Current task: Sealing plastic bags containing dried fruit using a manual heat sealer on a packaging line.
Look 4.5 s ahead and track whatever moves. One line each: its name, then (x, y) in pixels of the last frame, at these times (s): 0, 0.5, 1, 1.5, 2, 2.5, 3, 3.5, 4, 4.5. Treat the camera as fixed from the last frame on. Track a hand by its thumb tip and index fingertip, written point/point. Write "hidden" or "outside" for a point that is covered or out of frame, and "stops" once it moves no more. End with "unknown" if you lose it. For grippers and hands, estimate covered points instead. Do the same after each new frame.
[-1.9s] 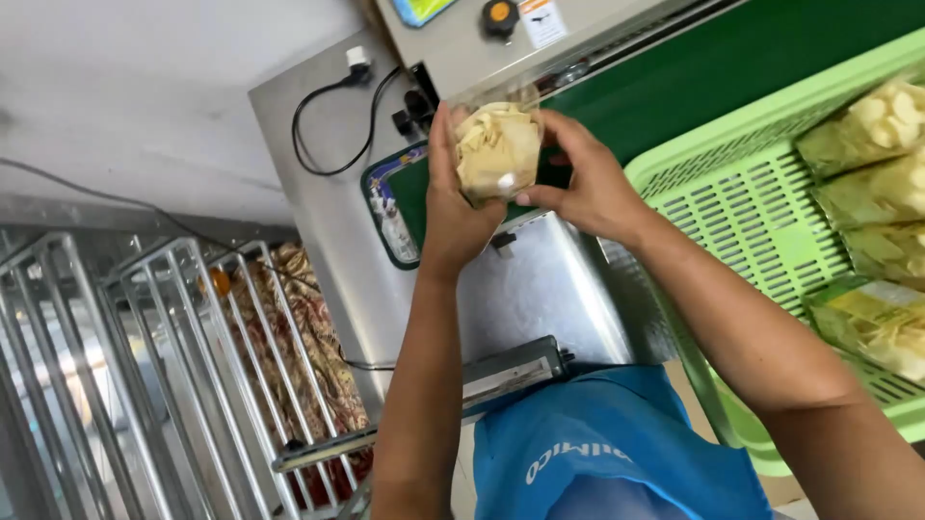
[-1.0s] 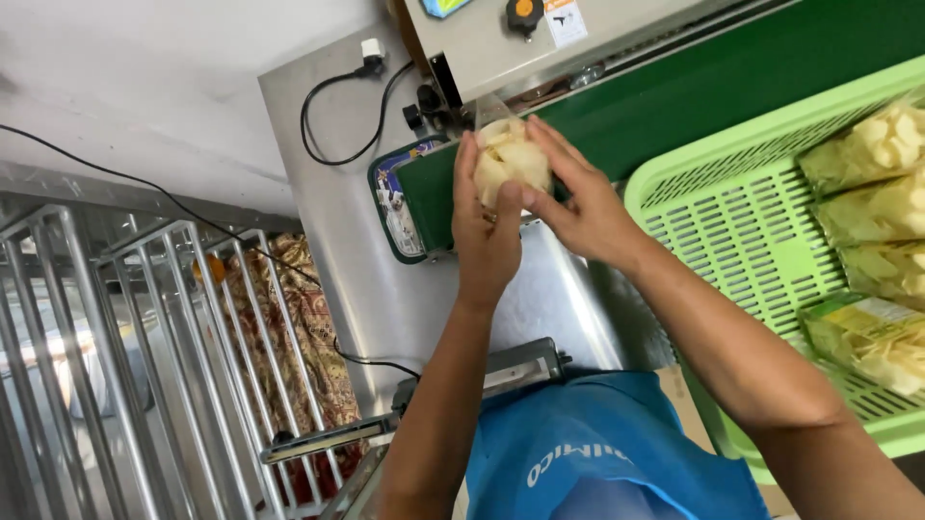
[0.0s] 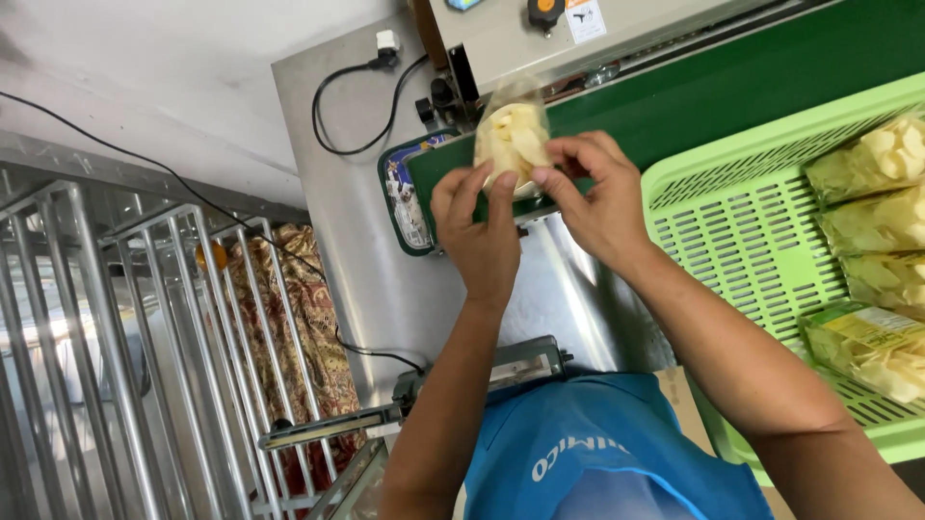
clear bag of chips with yellow-green label: (513, 142) (517, 163) (532, 189) (526, 196) (524, 197) (540, 205) (543, 202) (542, 200) (544, 200) (529, 175)
left hand: (514, 179)/(490, 165) (527, 190)/(516, 192) (541, 223)/(524, 221) (515, 200)/(505, 195) (506, 176)/(493, 157) (536, 179)/(511, 159) (533, 170)/(500, 164) (528, 178)/(520, 179) (529, 178)/(524, 173) (507, 164)/(511, 160)
right hand: (533, 170)/(547, 147) (534, 183)/(546, 173) (546, 217)/(559, 205) (538, 202)/(548, 185) (538, 200)/(543, 188) (544, 191)/(550, 180) (548, 176)/(553, 173) (552, 173)/(555, 165) (553, 169)/(548, 161) (556, 153)/(550, 150)

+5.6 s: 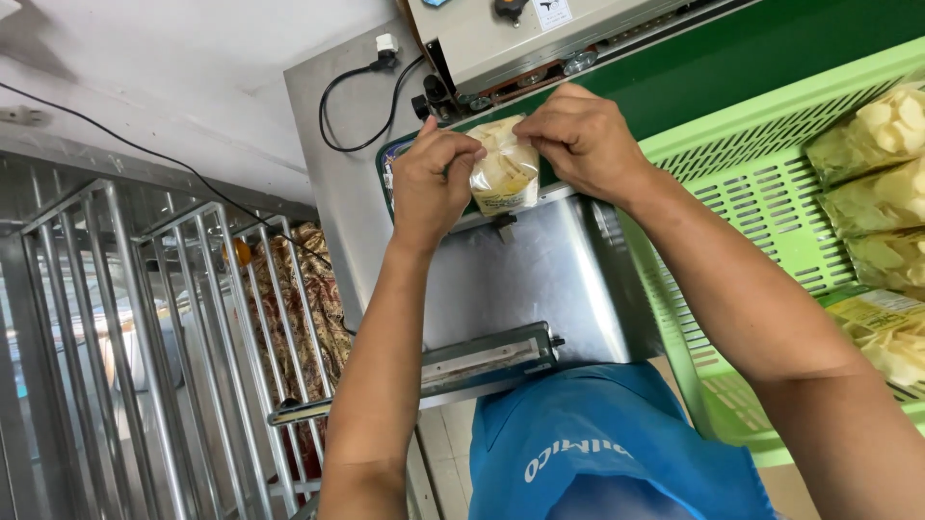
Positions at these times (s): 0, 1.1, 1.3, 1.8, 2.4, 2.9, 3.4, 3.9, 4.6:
clear bag of chips with yellow-green label: (503, 168) (480, 324) (477, 320) (472, 328) (471, 300) (474, 321) (473, 321) (472, 324) (472, 316)
left hand: (471, 147)/(478, 156) (472, 349)/(475, 348) (469, 345)/(472, 345) (444, 322)/(452, 324) (470, 345)/(475, 343) (470, 382)/(480, 375) (481, 392)/(483, 383) (491, 401)/(489, 381) (508, 403)/(501, 375)
right hand: (523, 135)/(516, 133) (508, 336)/(507, 339) (504, 334)/(502, 336) (491, 306)/(484, 305) (506, 338)/(503, 336) (508, 375)/(505, 367) (507, 375)/(503, 369) (505, 379)/(501, 372) (488, 394)/(486, 386)

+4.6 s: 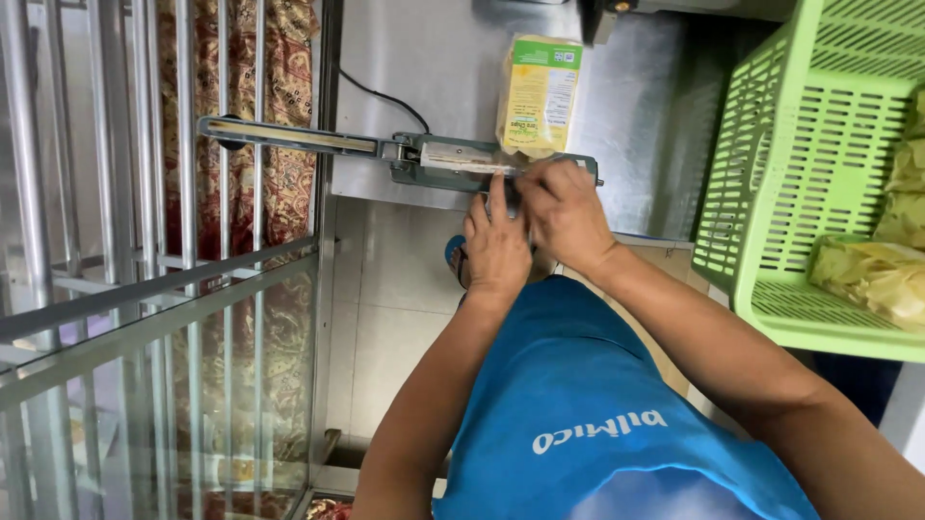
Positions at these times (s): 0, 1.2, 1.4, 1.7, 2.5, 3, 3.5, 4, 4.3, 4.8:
grey heat sealer lever arm: (292, 137) (493, 169) stops
right hand: (523, 194)/(519, 187) (571, 139)/(582, 157) (537, 138)/(568, 163) (541, 142)/(566, 166) (548, 141)/(568, 168) (549, 142)/(571, 167) (552, 139)/(573, 170) stops

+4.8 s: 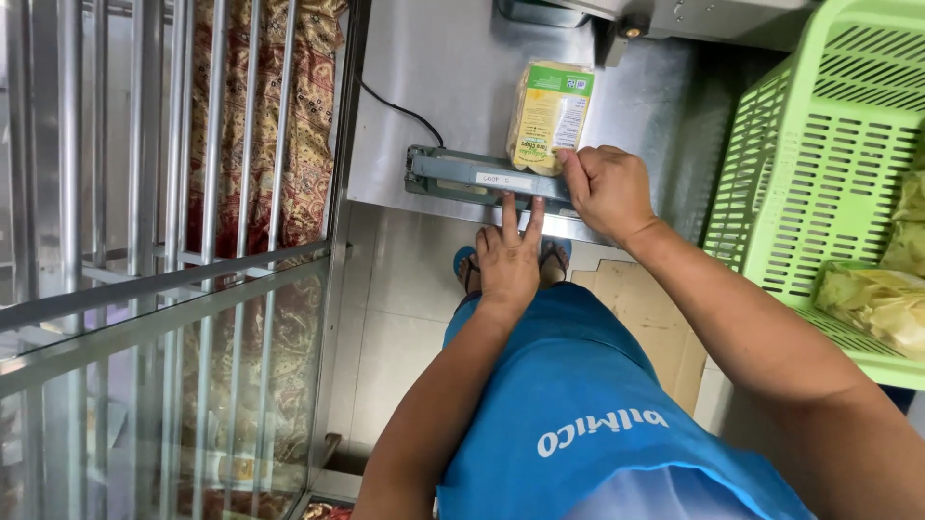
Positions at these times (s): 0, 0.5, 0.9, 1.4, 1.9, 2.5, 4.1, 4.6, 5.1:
clear bag of chips with yellow-green label: (551, 117) (567, 93) (556, 118) (559, 113) (552, 114) (552, 119) outside outside hidden
grey heat sealer lever arm: (504, 179) (443, 175) (286, 135) (315, 159) stops
left hand: (525, 245)/(539, 200) (531, 255)/(539, 194) (532, 256)/(520, 222) (510, 248)/(528, 213) (515, 155)/(505, 128) (569, 109)/(516, 74) outside outside (111, 225)/(145, 208)
right hand: (563, 151)/(581, 183) (528, 195)/(466, 95) (345, 199)/(341, 137) (489, 196)/(475, 179) (558, 194)/(561, 190) (562, 198)/(557, 197) (481, 274)/(489, 281) (497, 283)/(492, 275) (620, 260)/(617, 273)

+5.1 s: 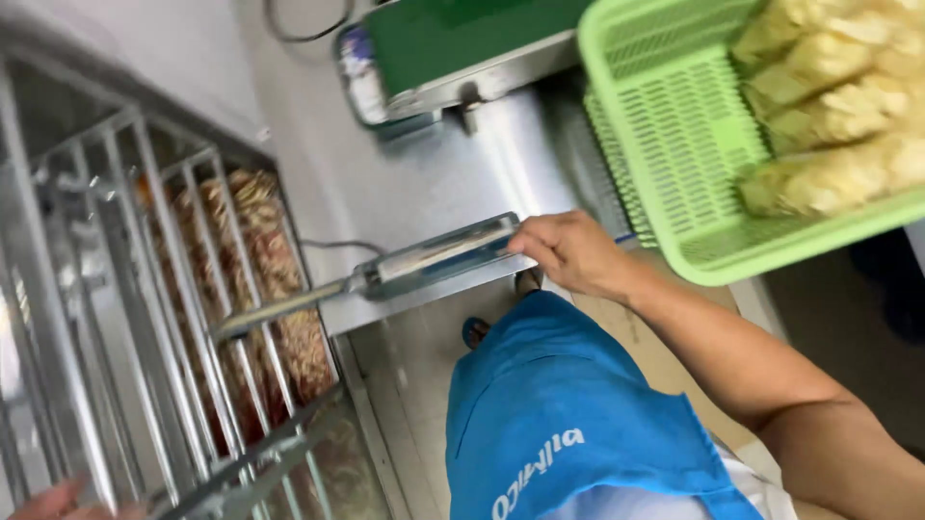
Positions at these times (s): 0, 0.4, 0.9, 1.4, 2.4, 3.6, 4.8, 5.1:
clear bag of chips with yellow-green label: (831, 179) (831, 179) (790, 163) outside (269, 16) outside outside outside
left hand: (122, 437)/(144, 411) (459, 261)/(448, 221) (513, 177)/(508, 154) (467, 34)/outside (334, 55)/outside (410, 1)/outside outside outside
right hand: (512, 243)/(522, 254) (693, 133)/(710, 124) (781, 176)/(782, 184) outside (405, 106)/(393, 74) (417, 3)/outside outside outside

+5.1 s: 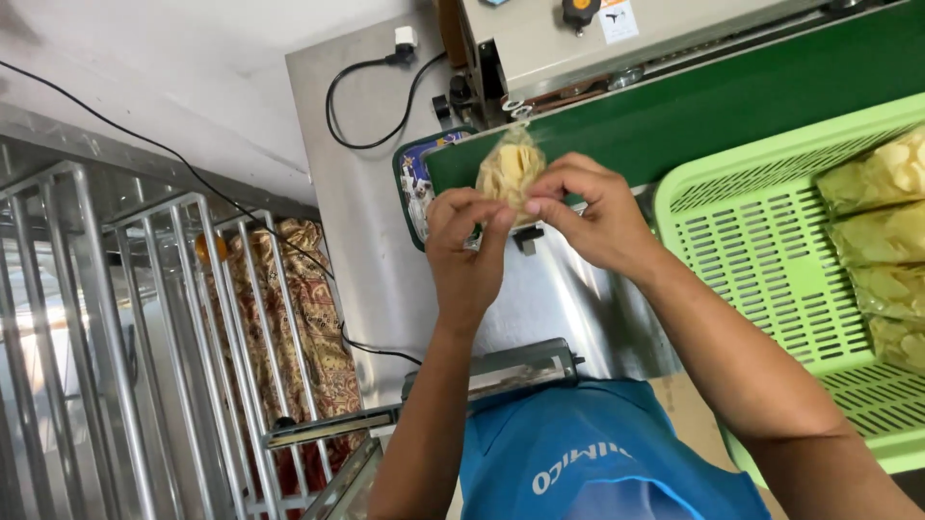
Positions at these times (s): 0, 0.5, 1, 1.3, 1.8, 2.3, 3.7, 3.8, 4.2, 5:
clear bag of chips with yellow-green label: (510, 173) (515, 188) (516, 191) (519, 190) (521, 189) (520, 190) (531, 213) (536, 253) (514, 310) (504, 326)
left hand: (511, 209)/(501, 204) (523, 207)/(508, 204) (519, 195)/(506, 190) (527, 192)/(515, 188) (523, 172)/(507, 163) (504, 170)/(501, 164) (513, 205)/(510, 206) (521, 246)/(513, 236) (494, 292)/(490, 294) (501, 380)/(506, 377)
right hand: (526, 199)/(529, 191) (522, 208)/(527, 196) (521, 197)/(526, 179) (519, 191)/(525, 181) (529, 170)/(543, 118) (536, 152)/(527, 149) (554, 189)/(547, 193) (559, 230)/(549, 227) (526, 282)/(516, 284) (536, 371)/(528, 369)

